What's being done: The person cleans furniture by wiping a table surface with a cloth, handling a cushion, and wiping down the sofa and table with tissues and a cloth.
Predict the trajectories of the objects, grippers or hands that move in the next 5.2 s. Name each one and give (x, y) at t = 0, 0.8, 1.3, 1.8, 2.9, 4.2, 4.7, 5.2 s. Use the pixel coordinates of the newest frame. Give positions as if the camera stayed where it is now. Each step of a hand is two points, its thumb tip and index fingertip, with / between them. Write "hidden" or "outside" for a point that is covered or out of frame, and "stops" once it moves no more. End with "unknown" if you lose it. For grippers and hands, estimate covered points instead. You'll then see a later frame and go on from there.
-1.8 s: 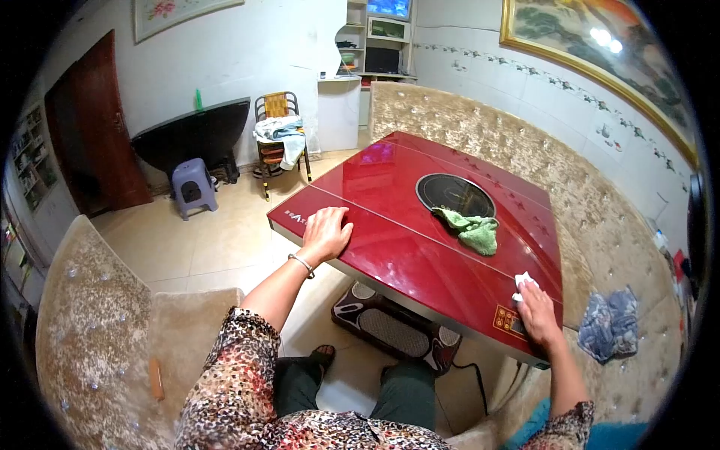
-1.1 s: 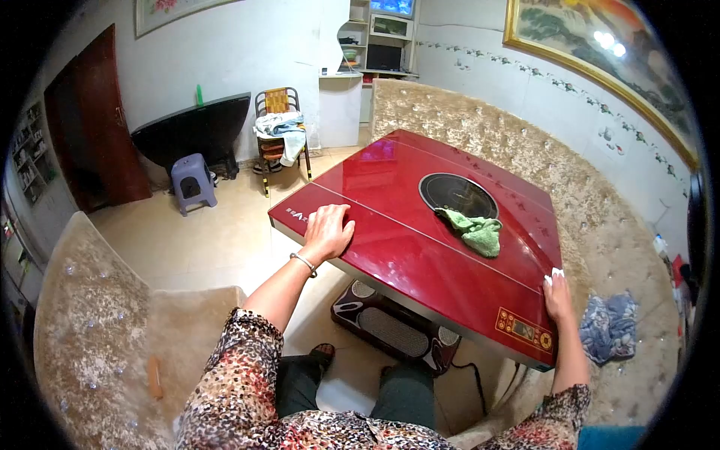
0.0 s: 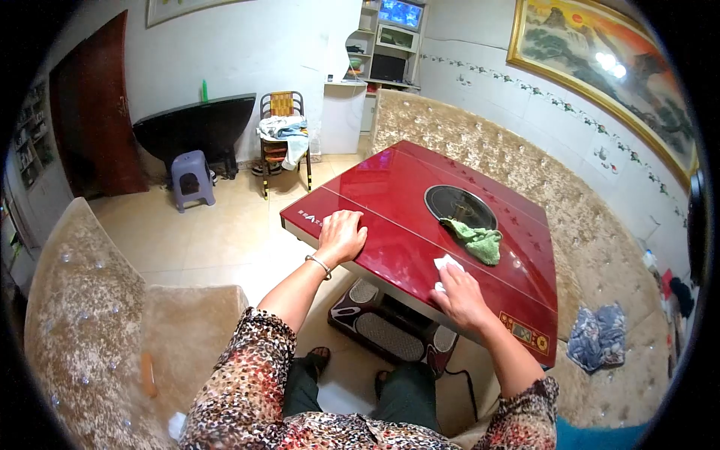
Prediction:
white tissue: (447, 269) (409, 252) (394, 230) hidden (375, 193) (412, 206) (305, 200) (353, 230)
left hand: (365, 227)/(359, 215) (413, 239)/(417, 218) (400, 249)/(399, 229) (321, 207)/(303, 193) (384, 205)/(381, 193) (417, 221)/(417, 206) (318, 217)/(310, 200) (427, 283)/(438, 267)
right hand: (432, 293)/(445, 267) (424, 259)/(423, 254) (435, 251)/(433, 251) (432, 252)/(430, 250) (398, 281)/(408, 279) (395, 286)/(405, 283) (399, 278)/(406, 278) (414, 250)/(419, 224)

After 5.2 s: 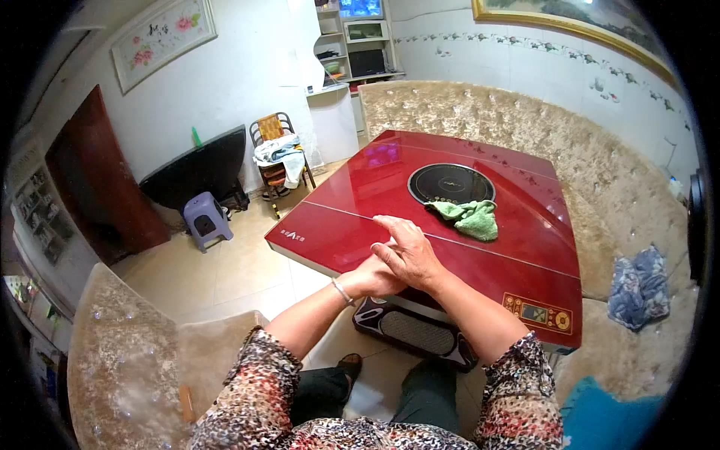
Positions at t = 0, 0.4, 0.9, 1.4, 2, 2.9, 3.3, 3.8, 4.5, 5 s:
white tissue: (328, 238) (376, 258) (364, 261) (422, 243) (519, 232) (502, 233) (485, 250) (463, 274) (495, 273) (546, 238)
left hand: (410, 277)/(420, 258) (376, 246)/(382, 240) (347, 235)/(340, 224) stops
right hand: (376, 248)/(378, 219) (382, 253)/(386, 246) (366, 267)/(366, 242) (427, 248)/(426, 230) (517, 237)/(525, 222) (499, 245)/(500, 226) (481, 265)/(487, 242) (471, 275)/(471, 255) (502, 270)/(504, 264) (543, 237)/(554, 226)

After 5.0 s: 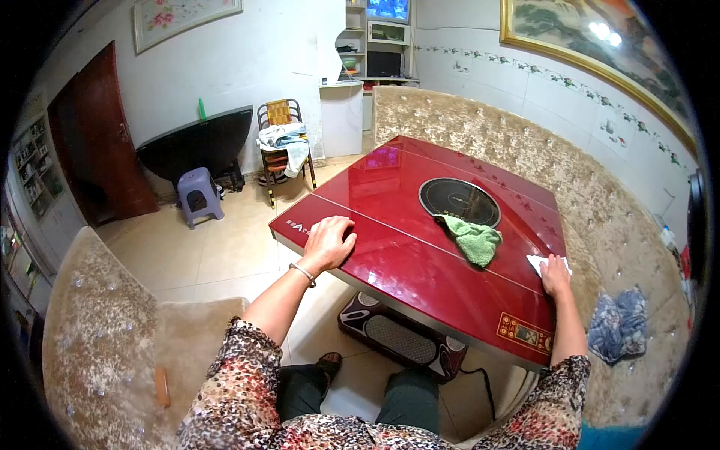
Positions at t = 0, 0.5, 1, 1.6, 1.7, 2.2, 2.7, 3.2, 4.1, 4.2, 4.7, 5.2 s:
white tissue: (542, 265) (548, 330) (493, 322) (369, 268) (381, 277) (475, 312) (353, 254) (316, 224) (408, 287) (451, 306) (544, 353) (552, 286)
left hand: (354, 235)/(351, 225) (354, 237)/(350, 226) (355, 238)/(351, 226) (355, 237)/(350, 225) (355, 237)/(350, 225) (356, 237)/(352, 225) (343, 214)/(335, 202) (302, 201)/(295, 195) (311, 206)/(300, 198) (312, 208)/(300, 200) (333, 221)/(319, 204) (376, 241)/(368, 227)
right hand: (540, 264)/(551, 255) (549, 334)/(561, 316) (479, 343)/(493, 309) (372, 287)/(362, 261) (384, 296)/(370, 268) (473, 337)/(462, 310) (340, 272)/(347, 242) (293, 240)/(301, 217) (401, 306)/(404, 270) (444, 328)/(449, 290) (540, 363)/(556, 336) (553, 284)/(563, 281)

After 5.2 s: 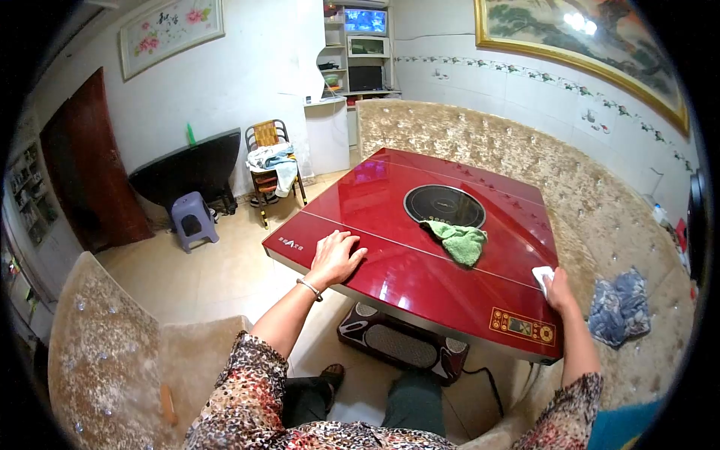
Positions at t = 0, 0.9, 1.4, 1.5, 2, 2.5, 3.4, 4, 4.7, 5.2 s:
white tissue: (543, 278) (557, 339) (540, 287) (536, 274) (503, 247) (455, 295) (380, 251) (368, 222) (303, 243) (381, 226)
left hand: (363, 251)/(355, 238) (361, 251)/(354, 238) (361, 253)/(354, 239) (361, 253)/(355, 238) (361, 251)/(355, 238) (362, 251)/(355, 238) (367, 247)/(357, 221) (377, 238)/(376, 219) (309, 261)/(308, 242) (386, 243)/(390, 225)
right hand: (544, 275)/(554, 272) (559, 338)/(559, 332) (534, 284)/(542, 277) (530, 269)/(537, 264) (489, 243)/(496, 233) (446, 298)/(455, 273) (410, 232)/(411, 225) (397, 236)/(397, 232) (390, 239)/(392, 240) (360, 274)/(370, 273)

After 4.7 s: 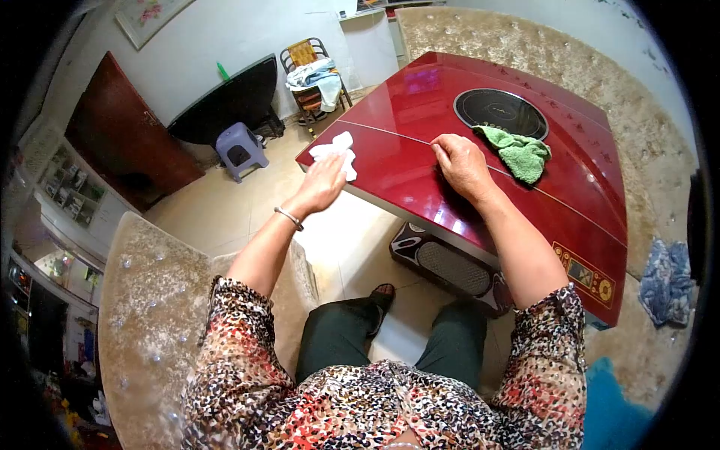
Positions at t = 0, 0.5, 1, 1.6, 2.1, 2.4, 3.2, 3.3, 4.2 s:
white tissue: (336, 155) (426, 131) (404, 101) (461, 162) (444, 218) (439, 184) (421, 211) (438, 218) (336, 173)
left hand: (344, 174)/(344, 153) (432, 151)/(438, 131) (413, 110)/(414, 102) (451, 183)/(468, 171) (440, 228)/(454, 205) (430, 201)/(447, 190) (418, 223)/(421, 208) (428, 227)/(441, 208) (339, 158)/(342, 145)
right hand: (434, 146)/(437, 147) (397, 187)/(409, 186) (394, 192)/(403, 188) (375, 222)/(388, 214) (421, 142)/(429, 143) (471, 118)/(476, 124) (462, 126)/(469, 132) (461, 126)/(467, 131) (460, 134)/(467, 139)

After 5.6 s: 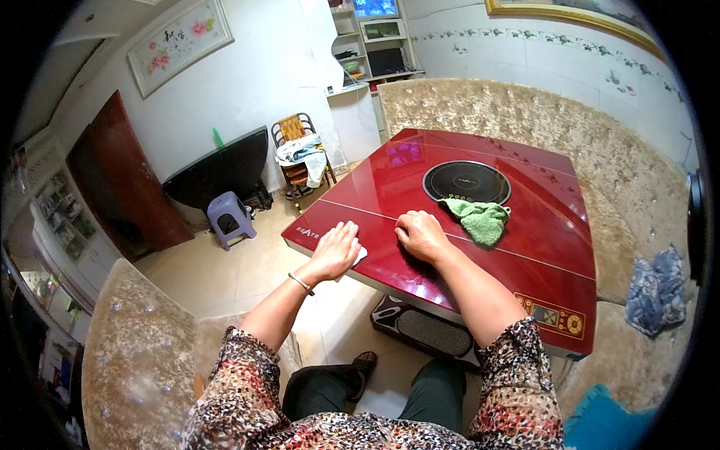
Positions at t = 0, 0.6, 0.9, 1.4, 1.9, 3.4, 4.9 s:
white tissue: (356, 256) (398, 246) (372, 222) (326, 241) (414, 266) (336, 241) (394, 287)
left hand: (358, 245)/(353, 227) (401, 235)/(399, 215) (372, 213)/(366, 200) (327, 232)/(320, 219) (417, 258)/(416, 230) (330, 228)/(327, 215) (396, 275)/(404, 250)
right hand: (397, 230)/(401, 229) (401, 224)/(405, 225) (402, 226)/(403, 225) (403, 226)/(404, 226) (416, 207)/(415, 205) (427, 214)/(427, 213) (431, 210)/(430, 210)

